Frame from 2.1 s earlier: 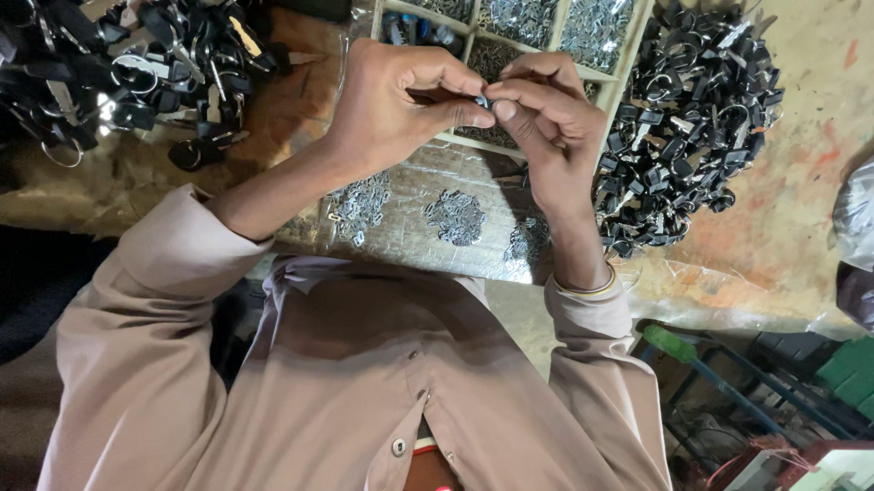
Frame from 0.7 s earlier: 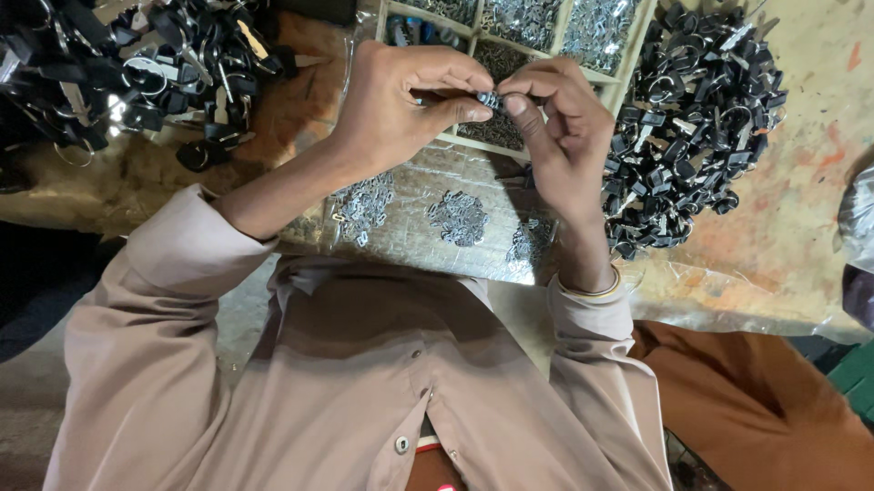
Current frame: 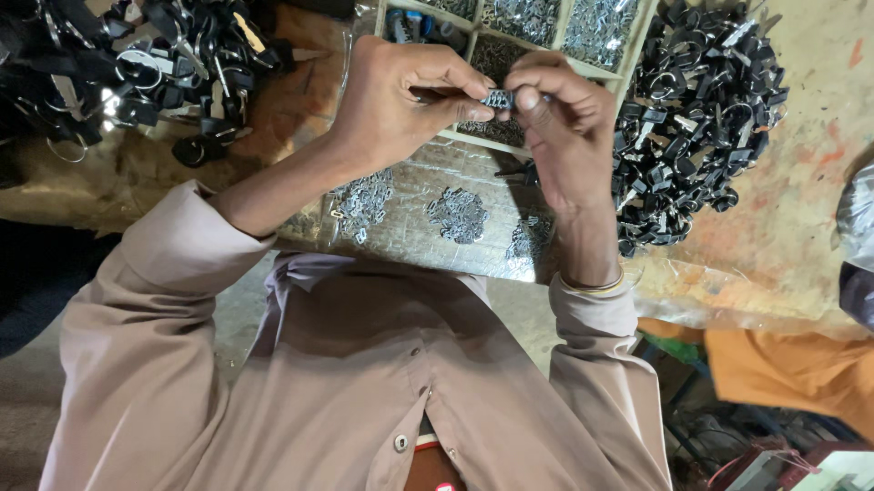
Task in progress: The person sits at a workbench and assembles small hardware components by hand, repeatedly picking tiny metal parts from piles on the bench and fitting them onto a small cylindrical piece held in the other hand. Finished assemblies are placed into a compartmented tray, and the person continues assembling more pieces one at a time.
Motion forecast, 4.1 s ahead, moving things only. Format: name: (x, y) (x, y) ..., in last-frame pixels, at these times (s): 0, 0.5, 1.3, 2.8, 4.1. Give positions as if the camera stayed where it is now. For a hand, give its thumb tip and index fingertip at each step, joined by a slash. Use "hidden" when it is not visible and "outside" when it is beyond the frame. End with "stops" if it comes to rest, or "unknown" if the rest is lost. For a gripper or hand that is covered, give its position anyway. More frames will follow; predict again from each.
metal lock cylinder with blue end: (498, 98) (493, 96) (497, 90) (493, 99) (350, 243)
left hand: (485, 107)/(483, 88) (486, 104)/(482, 85) (484, 101)/(479, 80) (480, 105)/(482, 87) (345, 256)/(334, 242)
right hand: (520, 99)/(519, 84) (508, 101)/(502, 83) (527, 81)/(537, 82) (544, 111)/(550, 93) (381, 273)/(392, 219)

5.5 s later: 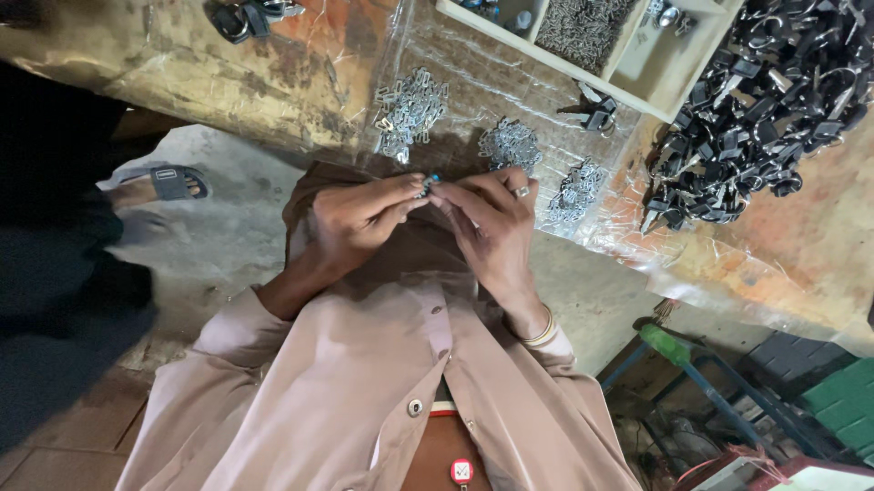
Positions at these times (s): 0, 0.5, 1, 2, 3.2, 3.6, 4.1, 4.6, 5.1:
metal lock cylinder with blue end: (426, 185) (408, 181) (449, 193) (434, 185) (453, 193) (442, 190) (434, 184) (451, 192) (456, 194)
left hand: (412, 196)/(414, 178) (399, 198)/(396, 178) (436, 205)/(437, 185) (425, 201)/(421, 180) (441, 203)/(441, 185) (429, 202)/(429, 184) (424, 198)/(419, 177) (440, 206)/(440, 187) (443, 207)/(443, 187)
right hand: (437, 201)/(442, 180) (437, 206)/(445, 178) (481, 199)/(488, 189) (465, 195)/(478, 172) (462, 206)/(485, 193) (467, 195)/(478, 169) (447, 209)/(481, 172) (485, 217)/(492, 209) (464, 207)/(486, 201)

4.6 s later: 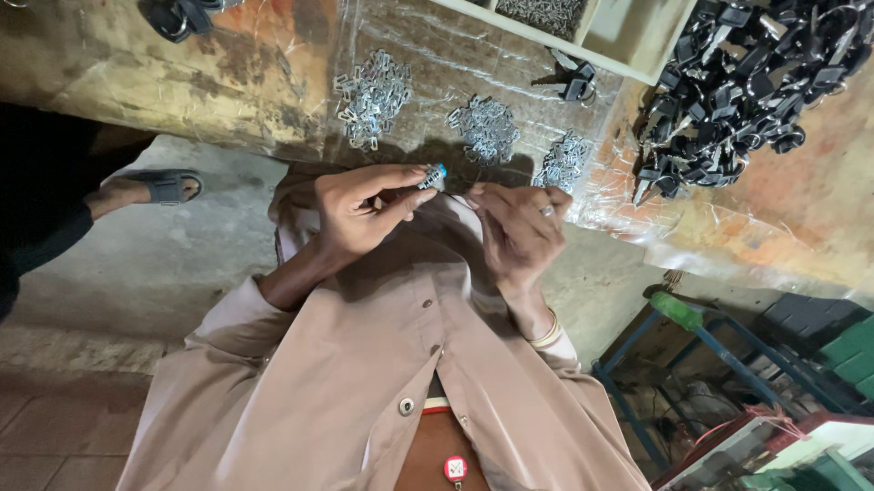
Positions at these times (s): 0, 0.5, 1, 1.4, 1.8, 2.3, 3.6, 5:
metal lock cylinder with blue end: (432, 177) (436, 179) (449, 196) (443, 192) (439, 188) (441, 186) (440, 180) (441, 196)
black-headed keys on a ring: (572, 78) (572, 78) (572, 78) (572, 78) (572, 78) (572, 78) (572, 78) (510, 199)
left hand: (422, 193)/(419, 173) (425, 193)/(421, 173) (436, 208)/(435, 189) (429, 207)/(429, 187) (427, 204)/(425, 185) (429, 201)/(427, 180) (430, 198)/(425, 174) (438, 199)/(444, 177)
right hand: (470, 200)/(476, 192) (445, 192)/(466, 183) (522, 193)/(535, 178) (495, 208)/(530, 181) (495, 217)/(524, 193) (480, 226)/(486, 216) (476, 208)/(484, 201) (514, 210)/(525, 191)

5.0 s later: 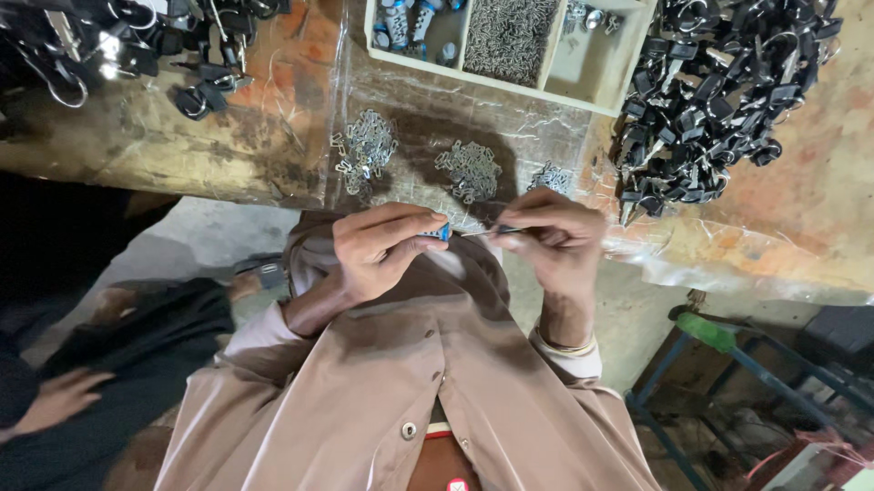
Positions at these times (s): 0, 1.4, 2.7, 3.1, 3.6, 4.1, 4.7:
metal lock cylinder with blue end: hidden hidden hidden hidden (490, 49) (504, 12) (510, 3)
black-headed keys on a ring: hidden hidden (628, 145) (575, 157) (549, 121) stops
left hand: (434, 236)/(437, 216) (431, 231)/(420, 203) (445, 53)/(445, 46) (444, 62)/(448, 52) (471, 54)/(488, 28) (494, 32)/outside (496, 26)/outside
right hand: (505, 241)/(513, 222) outside (614, 137)/(630, 122) (581, 152)/(588, 134) (556, 98)/(568, 83) (534, 25)/(537, 6) (533, 16)/(546, 0)

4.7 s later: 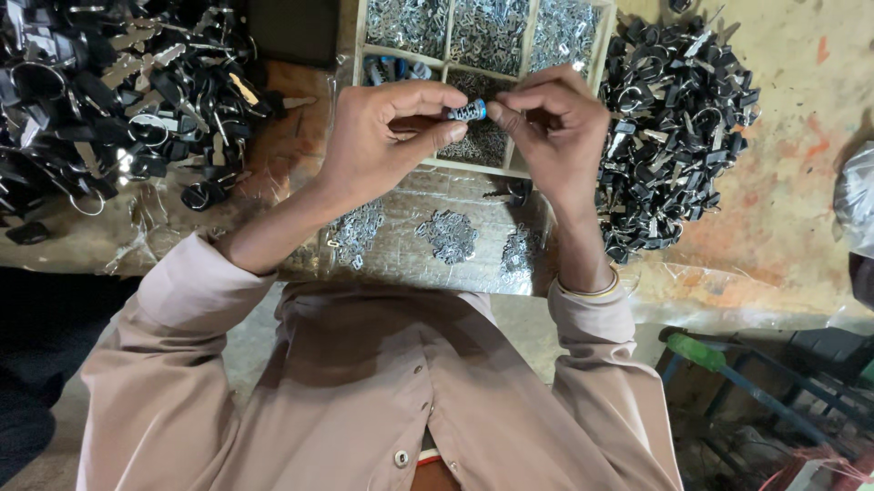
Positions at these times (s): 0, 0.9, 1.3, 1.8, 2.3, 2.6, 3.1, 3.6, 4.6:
metal lock cylinder with blue end: (467, 110) (465, 124) (466, 124) (465, 124) (466, 129) (473, 118) (471, 117) (472, 119) (464, 127)
left hand: (457, 129)/(460, 97) (462, 137)/(458, 113) (463, 136)/(459, 112) (465, 133)/(459, 114) (464, 140)/(459, 122) (461, 135)/(458, 114) stops
right hand: (490, 111)/(499, 100) (480, 122)/(470, 107) (492, 117)/(480, 105) (479, 124)/(481, 100) (479, 130)/(476, 118) (491, 127)/(491, 103) (496, 125)/(502, 110) (494, 127)/(494, 109) (477, 127)/(473, 114)

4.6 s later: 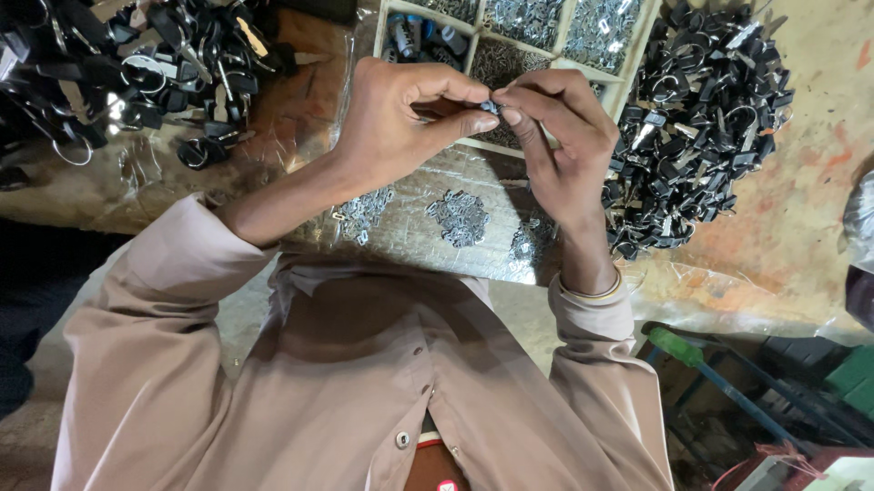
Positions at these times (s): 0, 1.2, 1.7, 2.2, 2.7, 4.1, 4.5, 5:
metal lock cylinder with blue end: (489, 106) (500, 105) (492, 108) (494, 105) (499, 101) (497, 100) (432, 197) (401, 264)
left hand: (487, 117)/(485, 92) (481, 111)/(491, 86) (480, 115)/(486, 92) (483, 116)/(485, 95) (483, 111)/(485, 91) (476, 107)/(473, 95) (414, 198)/(408, 178) (389, 276)/(390, 257)
right hand: (502, 107)/(501, 93) (525, 97)/(532, 85) (504, 113)/(504, 95) (507, 112)/(513, 94) (519, 103)/(518, 81) (542, 193)/(555, 186) (456, 283)/(472, 263) (441, 288)/(457, 266)

